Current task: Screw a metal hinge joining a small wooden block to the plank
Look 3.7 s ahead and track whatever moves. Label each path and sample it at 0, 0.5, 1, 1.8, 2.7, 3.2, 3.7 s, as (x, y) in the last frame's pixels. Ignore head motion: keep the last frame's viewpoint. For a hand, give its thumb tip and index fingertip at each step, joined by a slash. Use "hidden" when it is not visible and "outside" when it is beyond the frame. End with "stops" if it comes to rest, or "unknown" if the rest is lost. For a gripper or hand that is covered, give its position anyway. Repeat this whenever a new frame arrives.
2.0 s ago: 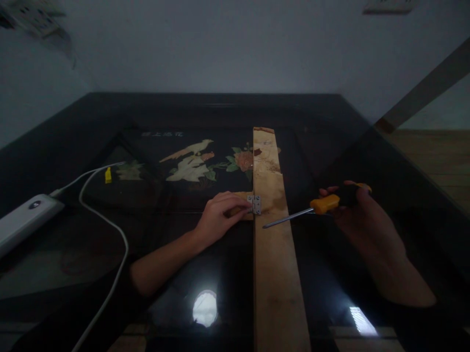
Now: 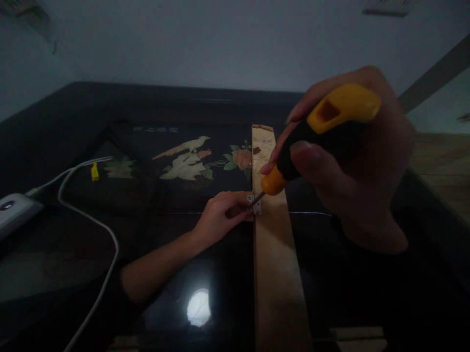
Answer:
yellow and black screwdriver: (297, 152) (238, 143) hidden (222, 149) (225, 150) (228, 149) (236, 150)
left hand: (250, 211)/(251, 207) (252, 211)/(251, 210) (250, 210)/(251, 209) (254, 224)/(255, 189) (249, 222)/(257, 194) stops
right hand: (284, 150)/(294, 122) (208, 126)/(200, 123) unknown

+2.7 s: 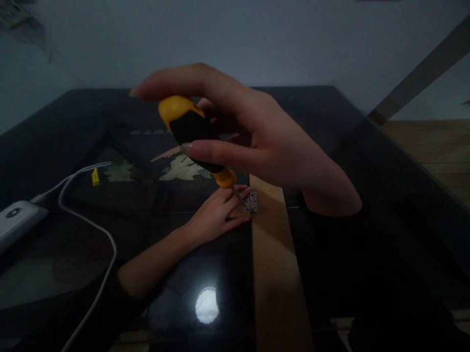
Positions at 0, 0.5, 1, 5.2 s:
left hand: (247, 219)/(254, 190) (248, 218)/(255, 191) (248, 218)/(254, 192) (246, 217)/(245, 205)

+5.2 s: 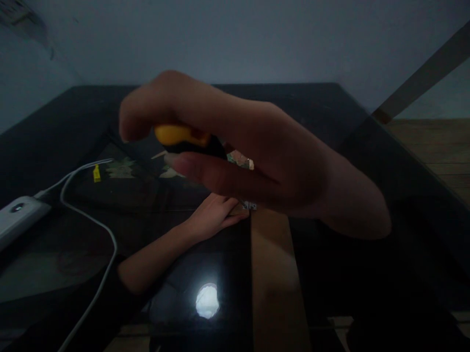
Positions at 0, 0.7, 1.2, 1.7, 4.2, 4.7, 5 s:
yellow and black screwdriver: (202, 149) (205, 150) (207, 150) hidden hidden (205, 166) (206, 154)
left hand: (245, 216)/(244, 204) (245, 216)/(249, 197) (245, 216)/(244, 205) (244, 215)/(248, 197) (245, 214)/(247, 202) (238, 217)/(242, 197) (236, 217)/(244, 208)

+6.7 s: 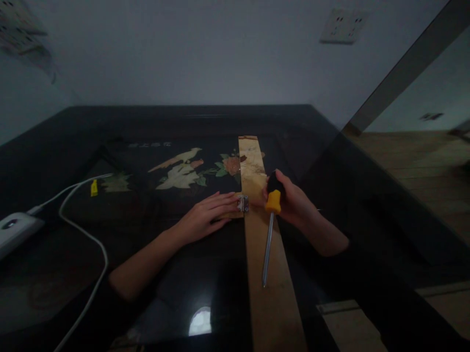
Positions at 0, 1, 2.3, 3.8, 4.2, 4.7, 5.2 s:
yellow and black screwdriver: (273, 207) (271, 212) (379, 228) (364, 223) stops
long wooden plank: (261, 228) (261, 228) (261, 228) (270, 226) (279, 220) (299, 211) (316, 206)
small wooden block: (232, 207) (232, 207) (235, 208) (235, 211) (244, 205) (262, 196) (275, 190)
small metal hinge: (243, 203) (243, 203) (243, 203) (247, 201) (256, 198) (273, 191) (289, 186)
left hand: (227, 219)/(241, 210) (228, 219)/(240, 210) (242, 242)/(255, 228) (267, 262)/(254, 227) (282, 257)/(267, 222) (307, 249)/(290, 216) (324, 243)/(307, 211)
right hand: (273, 168)/(269, 178) (269, 172)/(265, 184) (406, 249)/(413, 244) (287, 255)/(282, 228) (291, 248)/(284, 226) (309, 235)/(301, 216) (325, 229)/(317, 210)

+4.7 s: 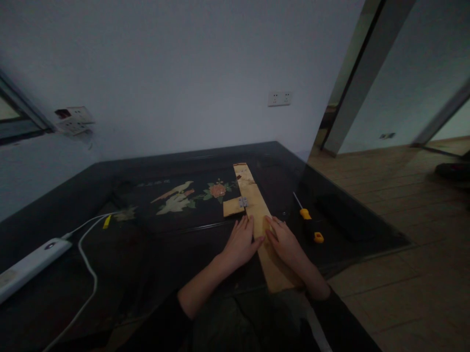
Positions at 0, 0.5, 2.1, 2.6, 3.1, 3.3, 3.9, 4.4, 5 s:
long wooden plank: (258, 212) (270, 208) stops
small wooden block: (233, 206) (245, 202) stops
small metal hinge: (242, 202) (255, 198) stops
left hand: (264, 237)/(254, 218) (277, 232)/(267, 213) (211, 202)/(212, 191) (213, 199)/(219, 190) stops
right hand: (268, 230)/(263, 218) (280, 224)/(276, 213) (199, 203)/(202, 195) (205, 199)/(204, 194) stops

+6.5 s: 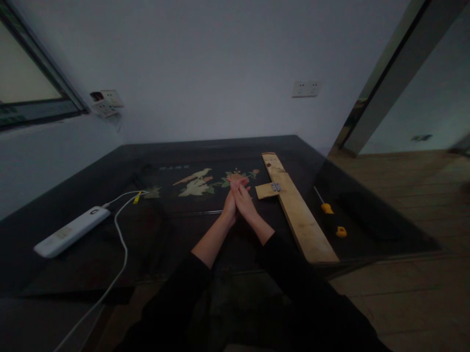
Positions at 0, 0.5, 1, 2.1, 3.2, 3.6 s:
left hand: (237, 184)/(245, 178) (238, 184)/(246, 178) (237, 184)/(246, 179) (237, 185)/(247, 178) (241, 184)/(243, 174) (252, 190)/(257, 190)
right hand: (231, 182)/(226, 179) (231, 182)/(226, 179) (231, 182)/(226, 179) (231, 182)/(225, 178) (231, 185)/(234, 172) (260, 212)/(251, 194)

